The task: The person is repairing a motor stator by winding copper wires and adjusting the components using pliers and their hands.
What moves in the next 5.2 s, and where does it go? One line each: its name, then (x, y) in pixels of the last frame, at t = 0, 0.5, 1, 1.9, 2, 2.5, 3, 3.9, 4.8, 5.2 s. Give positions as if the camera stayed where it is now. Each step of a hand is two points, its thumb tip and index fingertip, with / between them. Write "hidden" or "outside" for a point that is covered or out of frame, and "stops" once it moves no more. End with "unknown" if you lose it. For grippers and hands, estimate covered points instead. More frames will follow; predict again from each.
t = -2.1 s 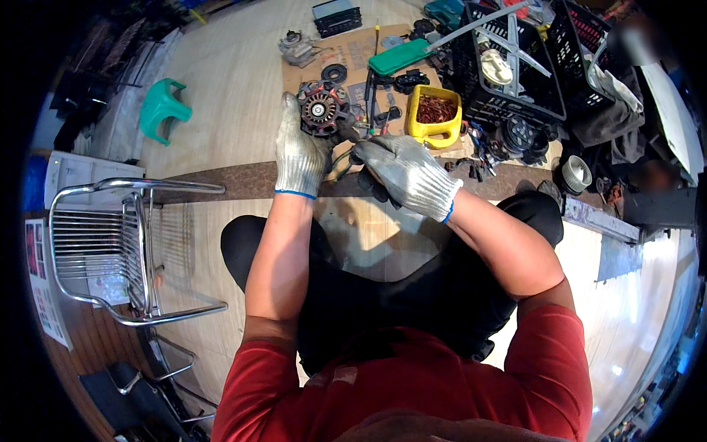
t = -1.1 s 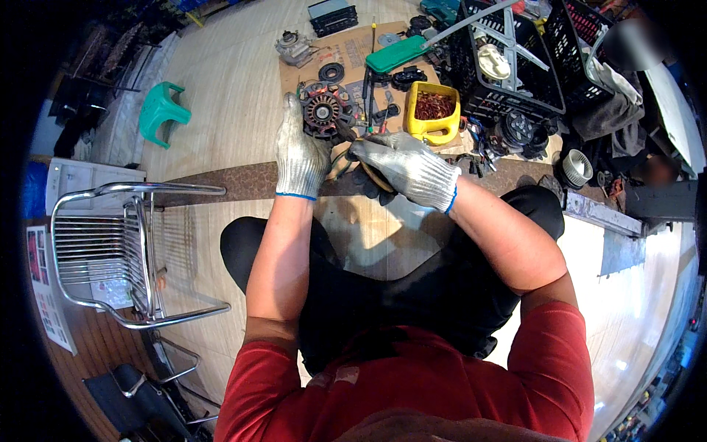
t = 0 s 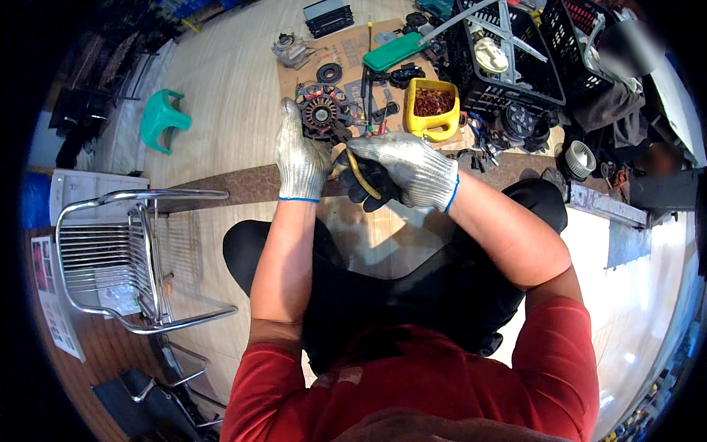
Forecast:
round motor armature with copper windings: (323, 115) (322, 117) (314, 115) (313, 116) (313, 116) (319, 118) (323, 119) (321, 119) (303, 119) (288, 139)
yellow-handled pliers: (351, 157) (353, 161) (356, 160) (358, 161) (357, 161) (352, 163) (359, 159) (356, 159) (361, 144) (385, 129)
left hand: (284, 101)/(316, 91) (313, 129)/(295, 105) (270, 103)/(307, 91) (272, 103)/(311, 92) (274, 104)/(311, 93) (280, 102)/(317, 94) (283, 103)/(318, 94) (281, 104)/(320, 97) (275, 110)/(303, 108) (275, 115)/(309, 112)
right hand: (354, 141)/(345, 163) (355, 145)/(347, 170) (357, 152)/(354, 174) (359, 149)/(354, 170) (357, 152)/(351, 171) (359, 152)/(344, 170) (357, 149)/(351, 169) (353, 148)/(348, 168) (370, 165)/(360, 154) (399, 150)/(390, 134)

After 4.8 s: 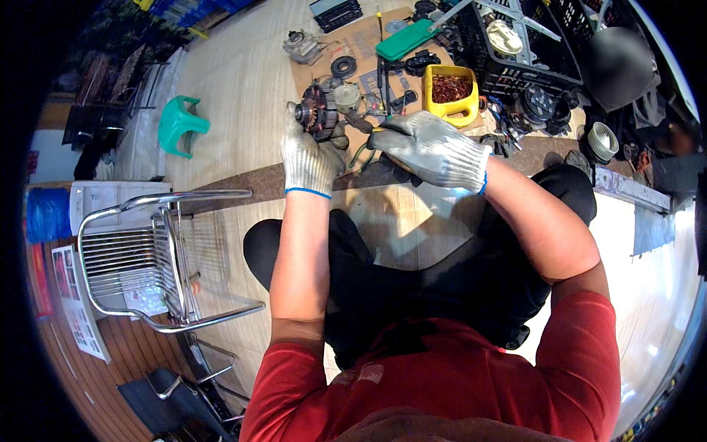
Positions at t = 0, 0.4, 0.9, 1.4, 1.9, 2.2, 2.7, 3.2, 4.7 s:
round motor armature with copper windings: (316, 113) (301, 134) (321, 133) (319, 144) (299, 136) (311, 128) (313, 122) (319, 109) (308, 108)
yellow-handled pliers: (376, 134) (398, 116) (428, 121) (427, 137) (472, 122) (461, 123) hidden hidden hidden
left hand: (287, 106)/(316, 102) (286, 111)/(319, 105) (302, 103)/(314, 104) (310, 116)/(313, 112) (289, 107)/(287, 109) (299, 99)/(297, 104) (302, 94)/(297, 101) (306, 77)/(304, 86) (278, 84)/(297, 87)
right hand: (386, 155)/(375, 144) (414, 137)/(404, 122) (437, 135)/(442, 123) (438, 149)/(437, 137) (477, 136)/(484, 137) (472, 128)/(477, 124) (459, 116)/(464, 117) (393, 34)/(405, 27) (377, 91)/(377, 69)

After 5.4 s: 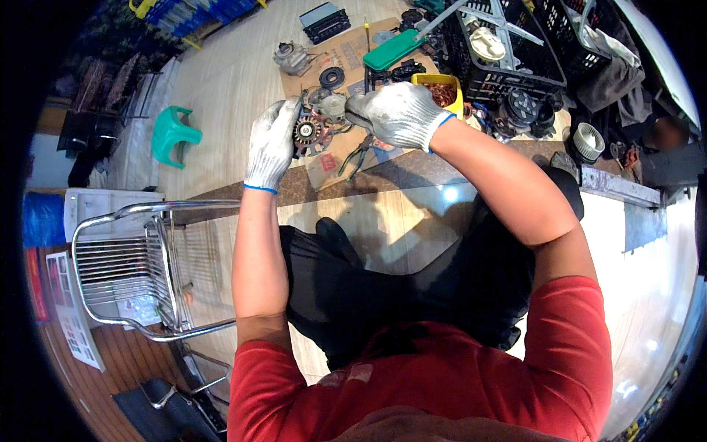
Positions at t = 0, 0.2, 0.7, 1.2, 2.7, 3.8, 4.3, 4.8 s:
round motor armature with copper windings: (308, 133) (287, 112) (273, 110) (314, 111) (312, 125) (269, 105) (288, 111) (276, 111)
left hand: (290, 99)/(302, 106) (265, 93)/(280, 99) (242, 99)/(264, 93) (277, 90)/(305, 91) (291, 89)/(308, 93) (240, 99)/(264, 91) (257, 95)/(282, 88) (241, 100)/(267, 90)
right hand: (371, 120)/(363, 109) (360, 137)/(363, 130) (391, 130)/(397, 123) (338, 123)/(338, 110) (350, 120)/(346, 109) (395, 107)/(395, 108) (336, 126)/(333, 98) (347, 110)/(340, 102)

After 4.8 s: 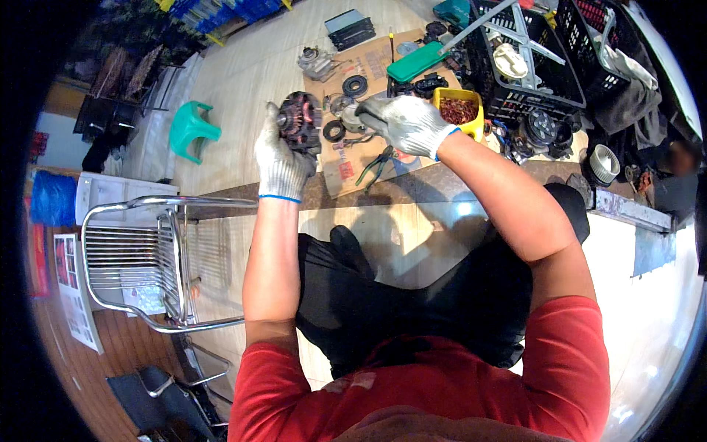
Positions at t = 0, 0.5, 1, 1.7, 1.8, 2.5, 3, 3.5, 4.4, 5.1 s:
round motor armature with copper windings: (298, 118) (296, 130) (329, 135) (300, 110) (300, 109) (327, 122) (236, 126) (232, 130) (328, 142) (297, 115)
left hand: (264, 105)/(290, 96) (268, 106)/(296, 105) (305, 104)/(327, 112) (271, 103)/(295, 94) (270, 103)/(294, 94) (293, 100)/(319, 97) (221, 121)/(237, 109) (214, 130)/(228, 117) (305, 109)/(318, 112) (268, 102)/(296, 94)
right hand: (370, 122)/(363, 114) (416, 123)/(413, 97) (357, 137)/(359, 136) (383, 129)/(384, 122) (386, 129)/(385, 120) (354, 129)/(354, 114) (404, 113)/(406, 107) (471, 112)/(476, 108) (377, 134)/(370, 130) (397, 129)/(397, 118)

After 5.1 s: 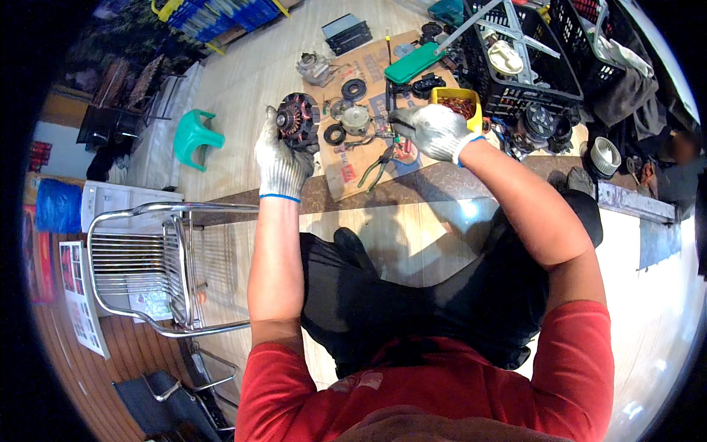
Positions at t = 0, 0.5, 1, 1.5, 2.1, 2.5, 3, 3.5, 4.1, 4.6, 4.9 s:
round motor armature with copper windings: (296, 118) (322, 128) (244, 138) (292, 138) (320, 145) (302, 120) (301, 122) (290, 127) (237, 141) (296, 130) (318, 132)
left hand: (268, 107)/(294, 98) (290, 106)/(318, 104) (225, 133)/(241, 124) (265, 114)/(293, 114) (298, 116)/(312, 119) (272, 110)/(296, 107) (270, 110)/(298, 103) (260, 117)/(283, 106) (219, 139)/(232, 125) (270, 110)/(294, 105) (290, 109)/(320, 110)
right hand: (393, 129)/(394, 118) (343, 135)/(343, 129) (405, 134)/(397, 125) (386, 157)/(381, 108) (376, 146)/(359, 135) (376, 154)/(374, 143) (366, 154)/(362, 109) (355, 137)/(342, 129) (410, 131)/(403, 120) (362, 140)/(355, 120) (348, 143)/(340, 142)

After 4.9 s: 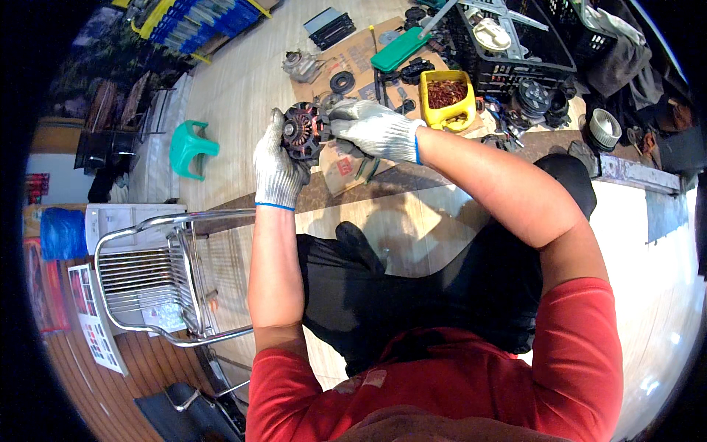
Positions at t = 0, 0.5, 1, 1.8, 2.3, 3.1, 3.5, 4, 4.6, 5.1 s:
round motor armature with copper windings: (303, 130) (308, 139) (293, 126) (293, 124) (269, 126) (310, 129) (239, 133) (229, 137) (293, 104) (314, 112)
left hand: (272, 111)/(303, 108) (277, 115)/(296, 118) (261, 115)/(279, 114) (260, 112)/(276, 112) (245, 117)/(266, 109) (278, 109)/(306, 106) (216, 133)/(235, 121) (210, 138)/(223, 121) (265, 89)/(288, 81) (293, 95)/(315, 87)
right hand: (334, 137)/(327, 137) (353, 124)/(348, 115) (359, 146)/(356, 133) (348, 142)/(348, 133) (364, 137)/(359, 123) (340, 135)/(337, 135) (381, 119)/(369, 118) (440, 104)/(437, 98) (604, 229)/(603, 226) (578, 299)/(579, 296)

